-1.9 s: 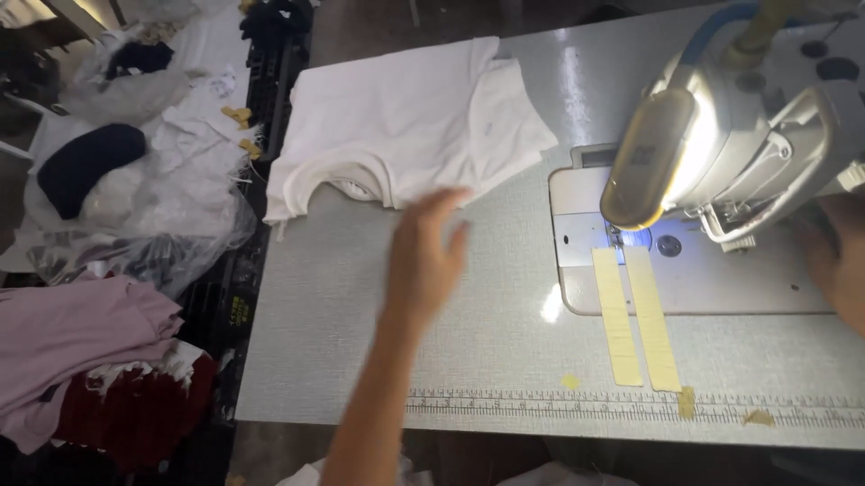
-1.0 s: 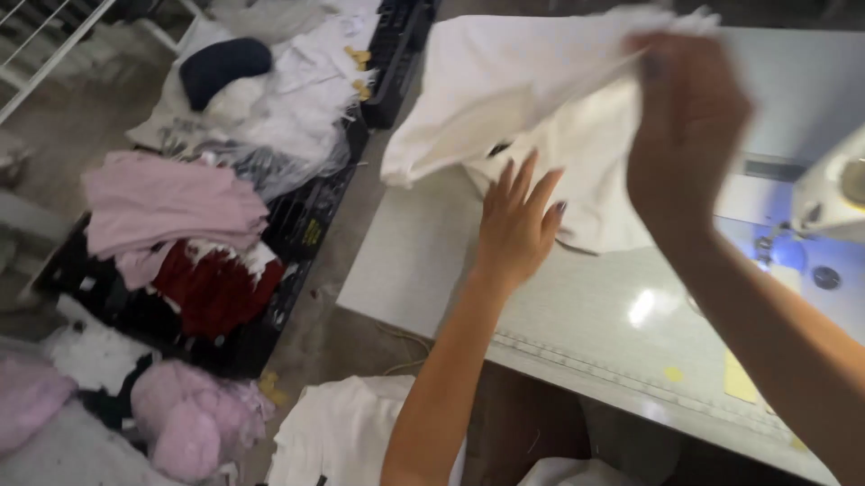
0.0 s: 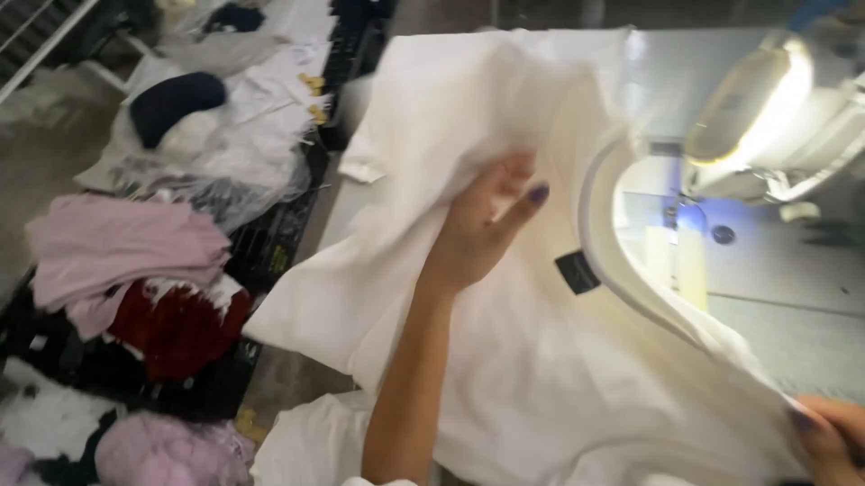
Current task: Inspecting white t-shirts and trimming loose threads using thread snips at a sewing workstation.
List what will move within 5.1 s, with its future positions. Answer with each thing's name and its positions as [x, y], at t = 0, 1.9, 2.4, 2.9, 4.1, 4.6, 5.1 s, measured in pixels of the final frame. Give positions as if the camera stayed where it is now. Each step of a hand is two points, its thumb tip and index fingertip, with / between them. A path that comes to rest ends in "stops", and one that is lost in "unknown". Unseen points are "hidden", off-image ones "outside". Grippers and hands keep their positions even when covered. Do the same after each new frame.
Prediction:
white t-shirt: [520, 290] [573, 428] [628, 450] [360, 223] [286, 240] [471, 283] [514, 288]
left hand: [534, 201]/[528, 156] outside/[548, 475] unknown
right hand: [797, 387]/[786, 387] outside outside [565, 415]/[573, 389] unknown

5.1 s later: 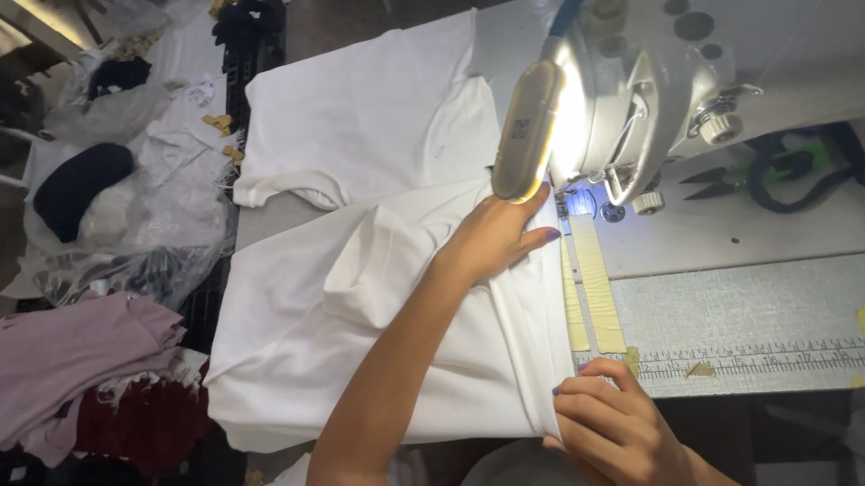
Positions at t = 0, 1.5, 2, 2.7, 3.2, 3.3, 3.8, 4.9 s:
white t-shirt: [385, 324] [429, 321] [426, 318] [429, 308] [424, 308] [422, 309] [418, 305] [410, 305]
left hand: [551, 233]/[546, 202] [568, 254]/[566, 249] [574, 237]/[565, 212] [586, 236]/[572, 197] [582, 244]/[560, 213] [581, 243]/[562, 209] [583, 239]/[561, 212] [583, 240]/[568, 199]
right hand: [543, 435]/[570, 434] [597, 433]/[601, 435] [596, 417]/[597, 416] [606, 406]/[605, 404] [613, 402]/[608, 397] [612, 402]/[606, 395] [610, 396]/[602, 389] [603, 398]/[599, 397]

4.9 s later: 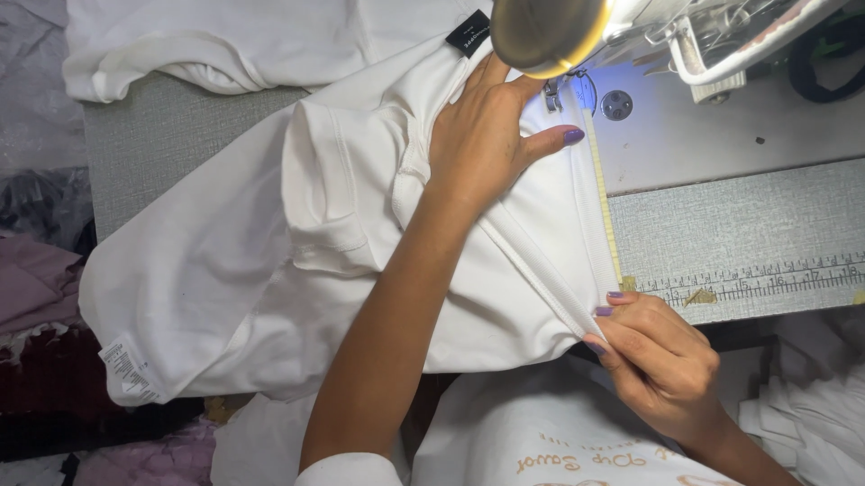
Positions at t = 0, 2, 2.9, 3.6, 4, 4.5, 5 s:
white t-shirt: [345, 236] [345, 243] [376, 250] [391, 209] [393, 202] [429, 215] [463, 207]
left hand: [575, 135]/[557, 75] [568, 132]/[547, 71] [56, 286]/[63, 284] [556, 178]/[580, 120] [563, 193]/[582, 139] [581, 178]/[598, 139] [610, 175]/[616, 143]
right hand: [595, 337]/[588, 334] outside/[856, 124] [641, 330]/[615, 303] [647, 311]/[637, 337] [628, 326]/[620, 340] [650, 352]/[616, 345] [631, 328]/[617, 337]

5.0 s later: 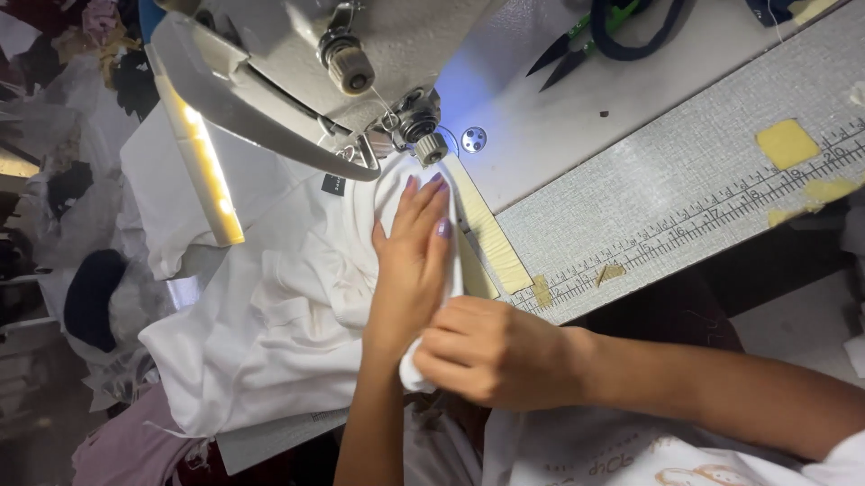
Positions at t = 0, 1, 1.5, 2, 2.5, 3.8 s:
white t-shirt: [297, 311] [327, 316] [328, 319] [329, 315] [300, 331] [296, 320]
left hand: [446, 224]/[456, 192] [460, 239]/[462, 202] [467, 243]/[456, 201] [479, 242]/[465, 209] [499, 279]/[442, 213] [486, 248]/[406, 181]
right hand: [425, 356]/[438, 360] [516, 359]/[494, 355] [539, 343]/[514, 347] [536, 353]/[517, 349] [542, 336]/[487, 335] [473, 233]/[431, 234]

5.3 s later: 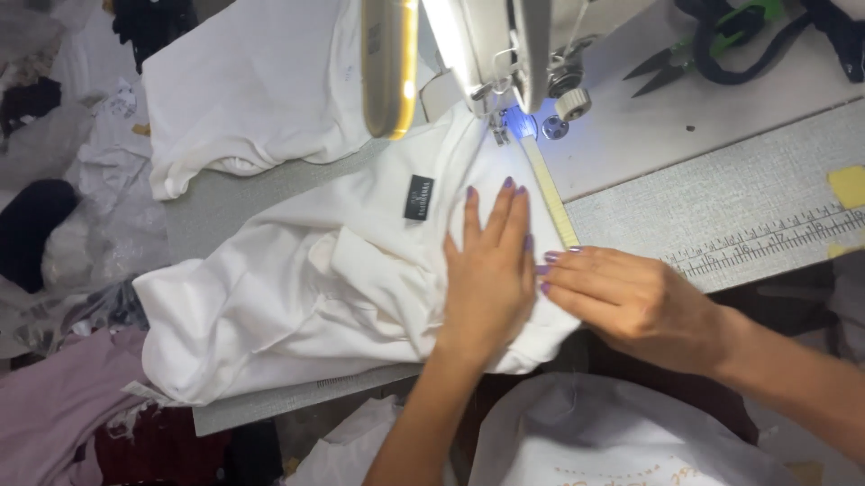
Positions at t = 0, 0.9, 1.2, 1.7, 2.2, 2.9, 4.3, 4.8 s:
white t-shirt: [358, 270] [377, 263] [367, 263] [352, 267] [338, 268] [342, 253] [368, 281] [372, 272]
left hand: [526, 239]/[523, 192] [542, 227]/[540, 200] [536, 221]/[537, 200] [553, 242]/[521, 186] [548, 256]/[496, 176] [539, 228]/[488, 145] [591, 313]/[585, 304] [517, 224]/[516, 180]
right hand: [565, 294]/[541, 292] [588, 296]/[562, 288] [596, 295]/[564, 285] [600, 309]/[567, 302] [561, 246]/[528, 239] [534, 226]/[518, 209] [580, 322]/[557, 306] [573, 304]/[543, 302]

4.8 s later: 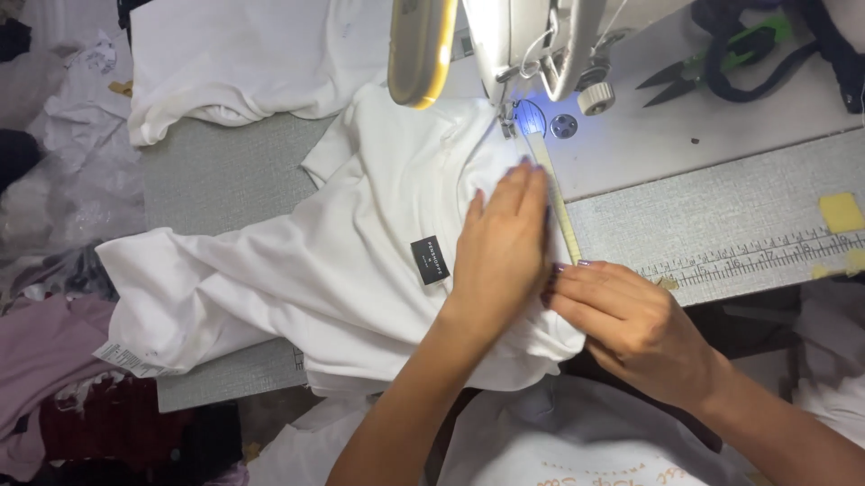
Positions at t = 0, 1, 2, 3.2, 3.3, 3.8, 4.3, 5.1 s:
white t-shirt: [372, 257] [388, 255] [381, 259] [365, 258] [365, 255] [360, 236] [359, 235] [401, 286]
left hand: [522, 222]/[525, 178] [536, 214]/[537, 190] [557, 245]/[526, 178] [560, 256]/[510, 176] [558, 253]/[510, 173] [540, 206]/[499, 131] [523, 185]/[482, 117] [436, 236]/[421, 211]
right hand: [574, 307]/[544, 302] [598, 323]/[551, 303] [590, 321]/[562, 308] [570, 251]/[538, 239] [571, 247]/[538, 235] [551, 204]/[527, 193] [538, 185]/[516, 165] [601, 305]/[569, 293]

